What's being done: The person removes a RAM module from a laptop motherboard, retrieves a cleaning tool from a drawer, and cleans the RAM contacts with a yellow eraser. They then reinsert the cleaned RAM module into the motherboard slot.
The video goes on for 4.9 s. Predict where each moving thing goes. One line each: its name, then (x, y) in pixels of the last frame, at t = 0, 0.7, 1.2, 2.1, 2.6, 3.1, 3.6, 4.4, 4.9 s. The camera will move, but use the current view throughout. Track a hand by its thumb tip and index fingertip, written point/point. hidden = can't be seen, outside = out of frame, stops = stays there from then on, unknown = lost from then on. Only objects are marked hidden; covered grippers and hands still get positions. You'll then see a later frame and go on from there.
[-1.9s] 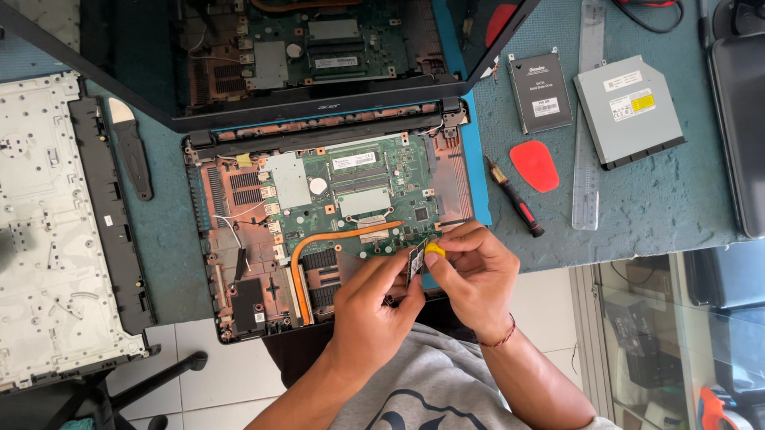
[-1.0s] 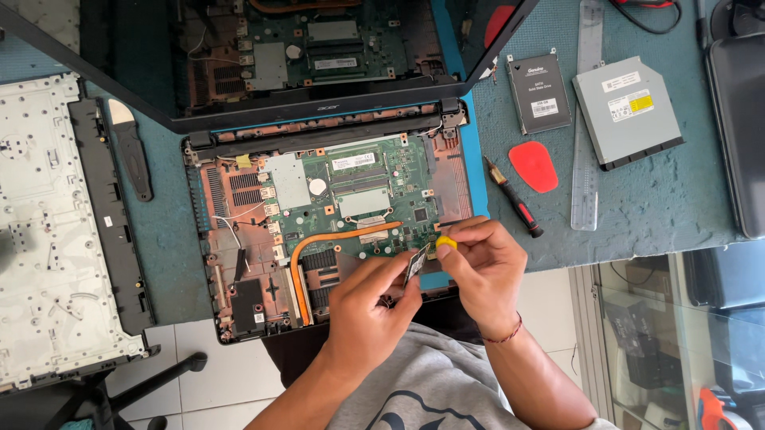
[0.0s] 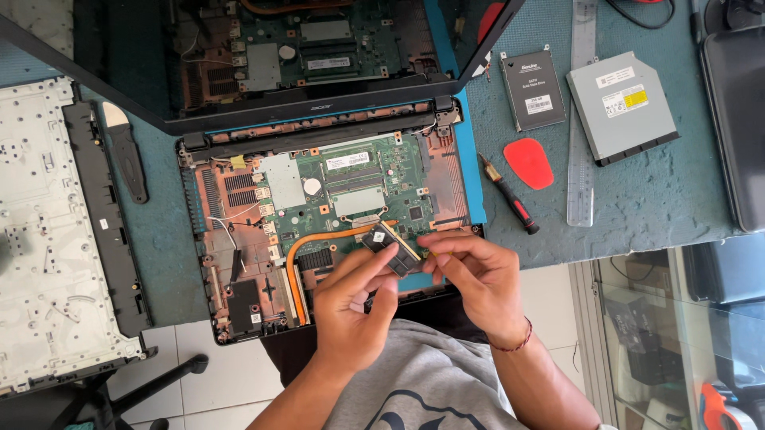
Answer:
black RAM module: (392, 250) (385, 249) (391, 250) (394, 249) (396, 250) (396, 252) (401, 257) (405, 264) (406, 267)
yellow eraser: (440, 250) (430, 257) (424, 260) (419, 264) (420, 262) (423, 257) (424, 256) (425, 253) (427, 247)
left hand: (393, 279)/(394, 248) (396, 267)/(392, 248) (399, 264)/(399, 246) (401, 268)/(404, 247) (402, 271)/(407, 250) (402, 274)/(407, 252) (407, 277)/(409, 252) stops
right hand: (441, 255)/(430, 252) (425, 270)/(432, 249) (418, 268)/(426, 254) (413, 267)/(421, 259) (412, 267)/(419, 258) (418, 262)/(425, 252) (419, 258)/(425, 248) (420, 258)/(429, 247) (423, 251)/(431, 242)

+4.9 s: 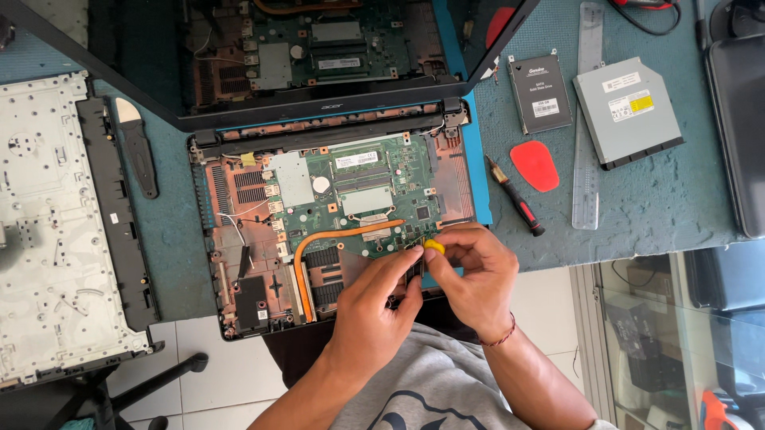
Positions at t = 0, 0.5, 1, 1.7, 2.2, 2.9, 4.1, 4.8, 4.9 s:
black RAM module: (414, 265) (414, 265) (416, 267) (409, 261) (422, 267) (417, 263) (377, 256) (387, 255) (370, 258)
yellow eraser: (434, 246) (435, 246) (439, 240) (446, 244) (451, 248) (436, 249) (510, 253) (461, 241) (459, 230)
left hand: (415, 279)/(417, 249) (416, 279)/(419, 249) (418, 282)/(419, 248) (414, 274)/(406, 244) (420, 281)/(417, 255) (420, 275)/(418, 248) (383, 263)/(381, 226) (390, 267)/(384, 232) (373, 271)/(367, 237)
right hand: (430, 250)/(438, 241) (431, 250)/(440, 240) (435, 241)/(442, 234) (443, 252)/(432, 250) (435, 254)/(438, 246) (432, 253)/(445, 237) (514, 262)/(494, 256) (458, 241)/(448, 233) (458, 233)/(451, 220)

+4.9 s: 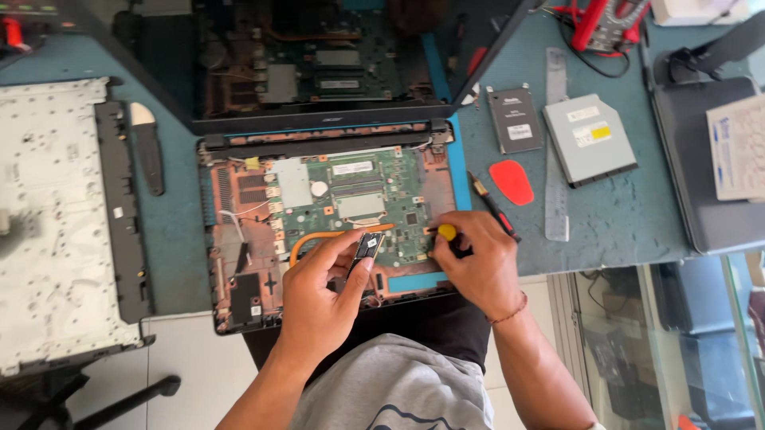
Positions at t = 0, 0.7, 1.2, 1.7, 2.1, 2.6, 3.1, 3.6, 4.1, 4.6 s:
black RAM module: (366, 251) (348, 221) (358, 227) (362, 239) (358, 249) (370, 249) (374, 246) (394, 261) (368, 231) (359, 217)
yellow eraser: (446, 232) (442, 225) (419, 239) (415, 247) (419, 254) (432, 255) (434, 251) (437, 242) (428, 240) hidden
left hand: (368, 262)/(364, 232) (346, 229)/(363, 221) (357, 247)/(360, 239) (344, 239)/(348, 234) (357, 258)/(331, 255) (368, 256)/(341, 249) (368, 253)/(336, 247) (379, 273)/(373, 277) (351, 242)/(335, 224) (340, 222)/(338, 215)
right hand: (445, 234)/(439, 221) (419, 220)/(410, 218) (384, 236)/(389, 247) (380, 251)/(378, 248) (381, 256)/(385, 256) (397, 253)/(402, 256) (397, 249)/(400, 244) (397, 241)/(396, 227) (396, 236)/(395, 234) (387, 216)/(382, 212)

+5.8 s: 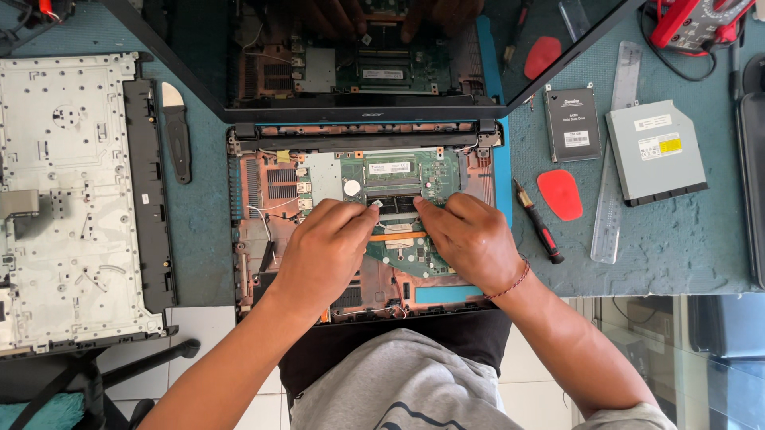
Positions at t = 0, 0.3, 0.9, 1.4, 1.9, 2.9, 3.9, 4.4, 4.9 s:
left hand: (371, 214)/(373, 216) (378, 216)/(374, 216) (379, 213)/(373, 212) (378, 214)/(373, 212) (377, 215)/(378, 168) (369, 214)/(373, 153) (370, 219)/(375, 153) (371, 217)/(374, 158) (359, 188)/(367, 147)
right hand: (423, 203)/(424, 213) (420, 211)/(416, 204) (421, 212)/(412, 205) (418, 215)/(418, 205) (418, 214)/(417, 201) (423, 207)/(430, 192) (421, 212)/(438, 203) (422, 212)/(436, 204) (442, 181)/(442, 202)

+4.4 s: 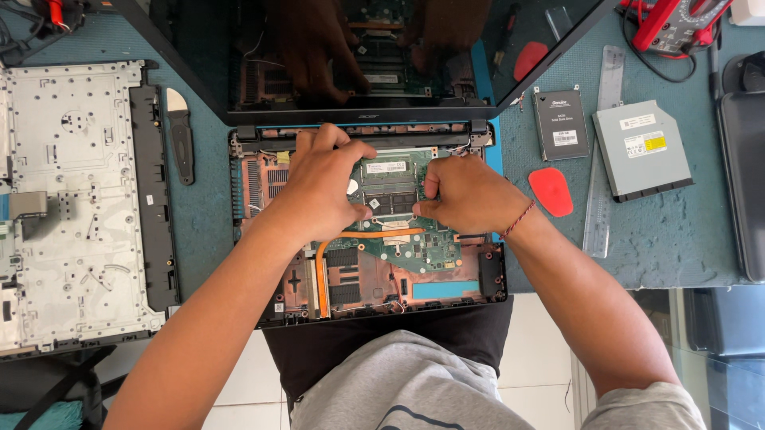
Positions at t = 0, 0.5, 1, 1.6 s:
yellow eraser: hidden hidden (484, 197) (457, 235)
left hand: (369, 214)/(372, 157) (357, 184)/(364, 146) (314, 188)/(320, 193) (389, 242)/(362, 209)
right hand: (418, 208)/(432, 201) (437, 178)/(437, 198) (450, 207)/(450, 207) (416, 233)/(417, 206)

